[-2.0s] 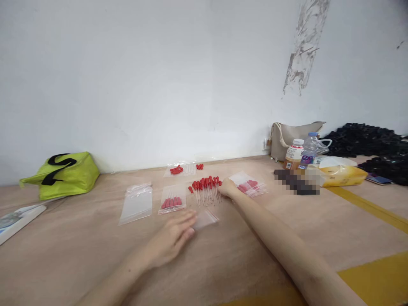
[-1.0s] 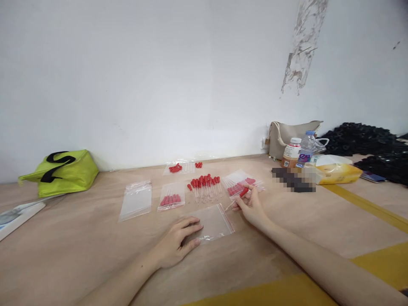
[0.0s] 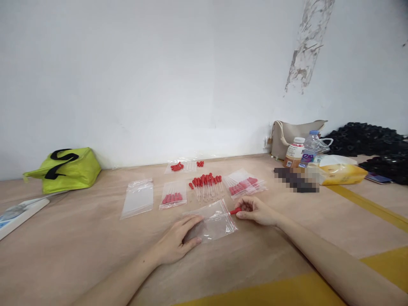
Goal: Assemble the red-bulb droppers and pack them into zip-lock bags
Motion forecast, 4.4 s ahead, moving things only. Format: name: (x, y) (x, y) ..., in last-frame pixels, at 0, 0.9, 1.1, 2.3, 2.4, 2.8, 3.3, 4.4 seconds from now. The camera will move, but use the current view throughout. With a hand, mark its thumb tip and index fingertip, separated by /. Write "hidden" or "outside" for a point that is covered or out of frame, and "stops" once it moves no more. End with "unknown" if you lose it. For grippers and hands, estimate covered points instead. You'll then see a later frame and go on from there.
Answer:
red-bulb dropper: (226, 215) (220, 226) (218, 224) (217, 225) (217, 224) (217, 224) (217, 225) (214, 225)
red-bulb dropper: hidden hidden hidden hidden hidden (219, 186) (227, 179) (216, 219)
left hand: (199, 239)/(205, 218) (203, 237)/(210, 221) (203, 236)/(210, 221) (199, 236)/(207, 232) (199, 236)/(207, 232) (199, 236)/(206, 229) (199, 237)/(206, 228) (199, 237)/(205, 218)
right hand: (237, 216)/(238, 210) (234, 227)/(230, 224) (232, 223)/(229, 221) (232, 196)/(231, 197) (232, 189)/(229, 191) (219, 183)/(219, 179) (226, 179)/(228, 169) (228, 213)/(227, 212)

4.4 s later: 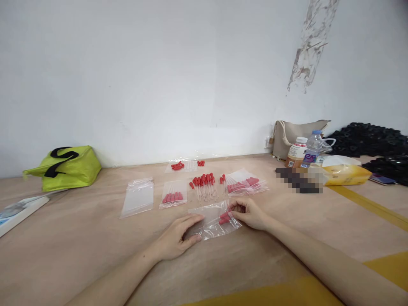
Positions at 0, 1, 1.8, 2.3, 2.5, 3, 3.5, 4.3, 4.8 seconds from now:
red-bulb dropper: hidden (223, 183) (245, 195) (224, 216) (217, 218) (212, 218) (212, 217) stops
red-bulb dropper: hidden hidden (221, 186) (221, 186) (221, 186) (221, 186) (224, 185) (239, 197) (229, 207)
left hand: (200, 237)/(206, 218) (199, 236)/(209, 226) (200, 235)/(208, 226) (200, 236)/(207, 217) (200, 236)/(207, 217) (199, 236)/(209, 226) (200, 236)/(208, 224) (200, 236)/(207, 217) (200, 235)/(206, 219)
right hand: (229, 213)/(229, 212) (219, 180)/(223, 178) (247, 187)/(253, 184) (233, 212)/(235, 209) (230, 215)/(230, 213) (227, 187)/(227, 187) (221, 180)/(221, 173) (239, 195)/(248, 189) (234, 206)/(238, 202)

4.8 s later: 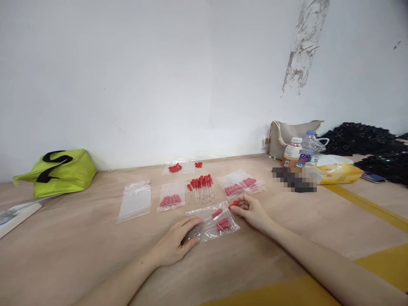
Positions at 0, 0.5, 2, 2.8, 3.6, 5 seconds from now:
red-bulb dropper: (226, 209) (215, 223) (212, 223) (213, 224) hidden hidden
red-bulb dropper: hidden hidden (241, 196) (223, 211) (213, 218) hidden
right hand: (232, 208)/(235, 204) (231, 207)/(228, 206) (249, 185)/(251, 185) (230, 207)/(231, 201) (223, 211)/(221, 212) (221, 210)/(223, 217)

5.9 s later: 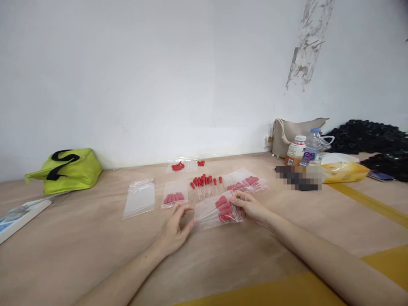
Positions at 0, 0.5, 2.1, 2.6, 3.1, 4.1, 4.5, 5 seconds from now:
clear zip-lock bag: (217, 211) (199, 212) (174, 192) stops
clear zip-lock bag: (140, 199) (140, 199) (138, 187) (216, 227) (214, 226) (218, 222) stops
red-bulb dropper: (222, 185) (222, 185) (222, 185) (222, 185) (222, 185) (221, 187) (224, 181) (242, 200)
left hand: (194, 219)/(196, 209) (193, 206)/(193, 203) (136, 192)/(138, 187) (199, 250)/(208, 225) unknown
right hand: (230, 198)/(231, 201) (217, 217)/(217, 218) (224, 220)/(224, 220) (230, 208)/(231, 213) (233, 218)/(233, 224) (222, 179)/(224, 179) (222, 170)/(221, 172) (247, 183)/(247, 185)

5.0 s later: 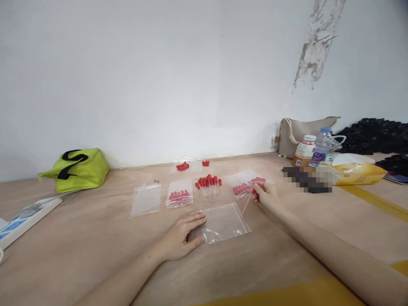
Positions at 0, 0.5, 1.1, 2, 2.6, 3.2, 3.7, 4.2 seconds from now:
red-bulb dropper: (249, 201) (234, 213) (220, 220) (220, 220) (220, 220) (221, 224) stops
red-bulb dropper: hidden hidden hidden (225, 183) (247, 197) (225, 215) (218, 219) (218, 220)
right hand: (254, 183)/(254, 186) (246, 210)/(246, 208) (241, 204)/(240, 205) (223, 180)/(222, 177) (247, 193)/(253, 185) (236, 213)/(239, 207) (233, 191)/(233, 190) unknown

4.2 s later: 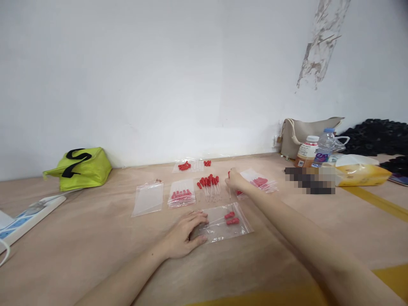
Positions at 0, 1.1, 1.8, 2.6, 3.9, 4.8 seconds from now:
red-bulb dropper: hidden (250, 200) (235, 212) (222, 218) stops
red-bulb dropper: hidden hidden hidden (219, 186) (253, 192) (240, 212)
left hand: (206, 238)/(210, 223) (207, 238)/(213, 221) (206, 237)/(210, 215) (206, 238)/(214, 224) stops

